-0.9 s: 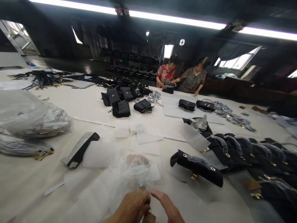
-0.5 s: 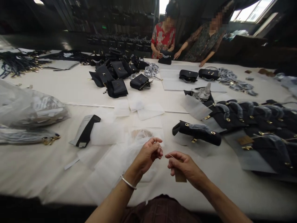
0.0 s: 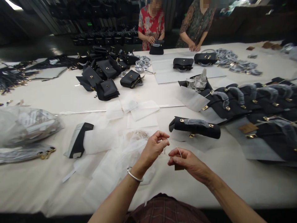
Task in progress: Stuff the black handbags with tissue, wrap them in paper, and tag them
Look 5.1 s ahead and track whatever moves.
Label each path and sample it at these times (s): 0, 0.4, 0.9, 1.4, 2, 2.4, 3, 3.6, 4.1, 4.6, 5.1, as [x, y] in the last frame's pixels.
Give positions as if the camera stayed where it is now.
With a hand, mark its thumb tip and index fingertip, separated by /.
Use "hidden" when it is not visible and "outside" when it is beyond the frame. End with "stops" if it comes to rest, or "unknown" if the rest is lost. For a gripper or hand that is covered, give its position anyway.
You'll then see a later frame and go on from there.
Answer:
black handbag with wrapped handle: [195, 129] [195, 129] [195, 129] [195, 129] [201, 131] [198, 131] [199, 128] [199, 128] [200, 127] [199, 124] [198, 126]
brown hang tag with string: [179, 165] [185, 160] [186, 157] [174, 168] [189, 147] [192, 134] [191, 135] [192, 137] [183, 125] [186, 121] [184, 115]
left hand: [169, 142]/[168, 138] [168, 140]/[170, 143] [191, 159]/[189, 151] [183, 159]/[183, 164] [187, 119]/[192, 118] [187, 122]/[188, 123] [188, 117]/[186, 117] [188, 118]/[186, 118] [183, 118]/[182, 120] [185, 115]/[184, 118] [184, 117]/[185, 118]
right hand: [173, 157]/[172, 156] [180, 150]/[177, 149] [183, 163]/[181, 143] [196, 145]/[191, 143] [191, 123]/[191, 124] [190, 124]/[192, 131] [185, 127]/[185, 128] [189, 128]/[193, 128] [184, 127]/[183, 124] [187, 120]/[191, 127] [188, 118]/[187, 121]

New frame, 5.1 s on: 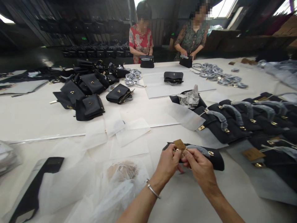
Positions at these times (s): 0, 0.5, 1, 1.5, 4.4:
black handbag with wrapped handle: [197, 157] [191, 156] [194, 157] [188, 154] [273, 182]
brown hang tag with string: [179, 146] [176, 148] [167, 138] [160, 145] hidden
black handbag with gold clasp: [187, 102] [187, 102] [187, 102] [187, 102] [206, 106]
crumpled tissue stuffing: [190, 98] [190, 98] [190, 98] [190, 98] [208, 89]
left hand: [180, 150]/[181, 149] [173, 150]/[175, 149] [165, 139]/[163, 143] [159, 146]/[159, 148] [178, 164]/[175, 146]
right hand: [185, 151]/[184, 153] [193, 156]/[194, 145] [180, 150]/[183, 148] [191, 160]/[185, 147] [225, 95]/[227, 92]

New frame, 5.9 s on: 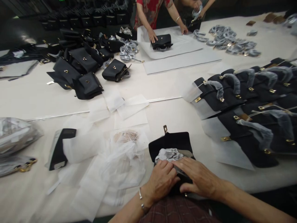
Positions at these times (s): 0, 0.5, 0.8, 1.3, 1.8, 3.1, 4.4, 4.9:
black handbag with gold clasp: [172, 164] [174, 165] [180, 167] [180, 164] [178, 160] [185, 169] [180, 158] [173, 148]
crumpled tissue stuffing: [169, 157] [173, 166] [180, 171] [184, 172] [181, 169] [178, 159] hidden hidden
left hand: [179, 179]/[175, 176] [174, 178]/[177, 176] [174, 183]/[175, 183] [179, 181]/[177, 167] [180, 180]/[174, 155] [182, 169]/[177, 169] [171, 143]/[168, 143] [169, 141]/[168, 140]
right hand: [181, 185]/[172, 163] [191, 180]/[178, 167] [197, 179]/[189, 179] [181, 158]/[178, 159] [182, 153]/[175, 150] [182, 159]/[179, 159] [172, 142]/[174, 144] unknown

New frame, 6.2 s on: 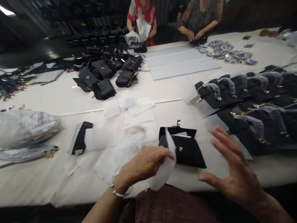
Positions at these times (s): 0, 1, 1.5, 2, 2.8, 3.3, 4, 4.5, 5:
black handbag with gold clasp: [182, 149] [179, 143] [178, 143] [177, 144] [179, 147] [178, 148] [181, 148] [180, 150] [180, 152]
white wrapping sheet: [165, 162] [184, 154] [178, 150] [178, 149] [178, 152] [178, 152] [183, 153] [183, 154] [179, 159]
left hand: [159, 158]/[167, 160] [178, 142]/[176, 139] [179, 147]/[178, 145] [178, 148]/[178, 147] [179, 150]/[181, 151] [174, 148]/[177, 149] [182, 165]/[181, 155] [183, 165]/[183, 155] [183, 168]/[182, 157]
right hand: [194, 172]/[202, 142] [184, 140]/[184, 139] [181, 147]/[181, 147] [182, 147]/[181, 147] [182, 151]/[185, 153] [179, 150]/[178, 150] [187, 129]/[188, 125] [179, 134]/[179, 134] [181, 155]/[180, 153]

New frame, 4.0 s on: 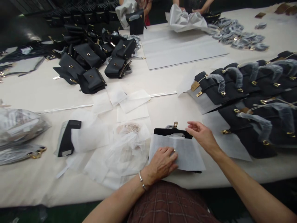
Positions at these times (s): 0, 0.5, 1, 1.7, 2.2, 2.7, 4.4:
black handbag with gold clasp: [176, 149] [175, 152] [175, 154] [175, 153] [172, 156] [173, 156] [190, 124]
white wrapping sheet: [179, 154] [178, 154] [174, 159] [175, 158] [167, 158] [170, 158] [184, 133]
left hand: [177, 167]/[176, 157] [178, 167]/[178, 156] [177, 170]/[177, 158] [178, 170]/[173, 157] [177, 173]/[174, 164] [175, 174]/[175, 160] [120, 163]/[123, 157]
right hand: [184, 129]/[185, 124] [176, 134]/[175, 134] [177, 158]/[175, 155] [177, 161]/[172, 155] [178, 158]/[172, 158] [179, 156]/[175, 158] [196, 114]/[198, 112]

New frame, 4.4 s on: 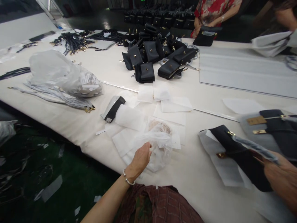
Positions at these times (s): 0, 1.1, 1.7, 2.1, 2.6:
black handbag with gold clasp: [239, 158] [233, 164] stops
white wrapping sheet: [225, 162] [229, 171] stops
hang tag with white string: hidden [203, 170] [206, 167] [203, 164] [203, 165]
left hand: [147, 152]/[150, 148] [210, 162]/[202, 157] [213, 171]/[205, 169] [209, 170]/[204, 170] [205, 167]/[202, 167]
right hand: [259, 152]/[256, 150] [207, 165]/[204, 168] [215, 167]/[208, 165] [213, 167]/[205, 166] [212, 166]/[203, 165]

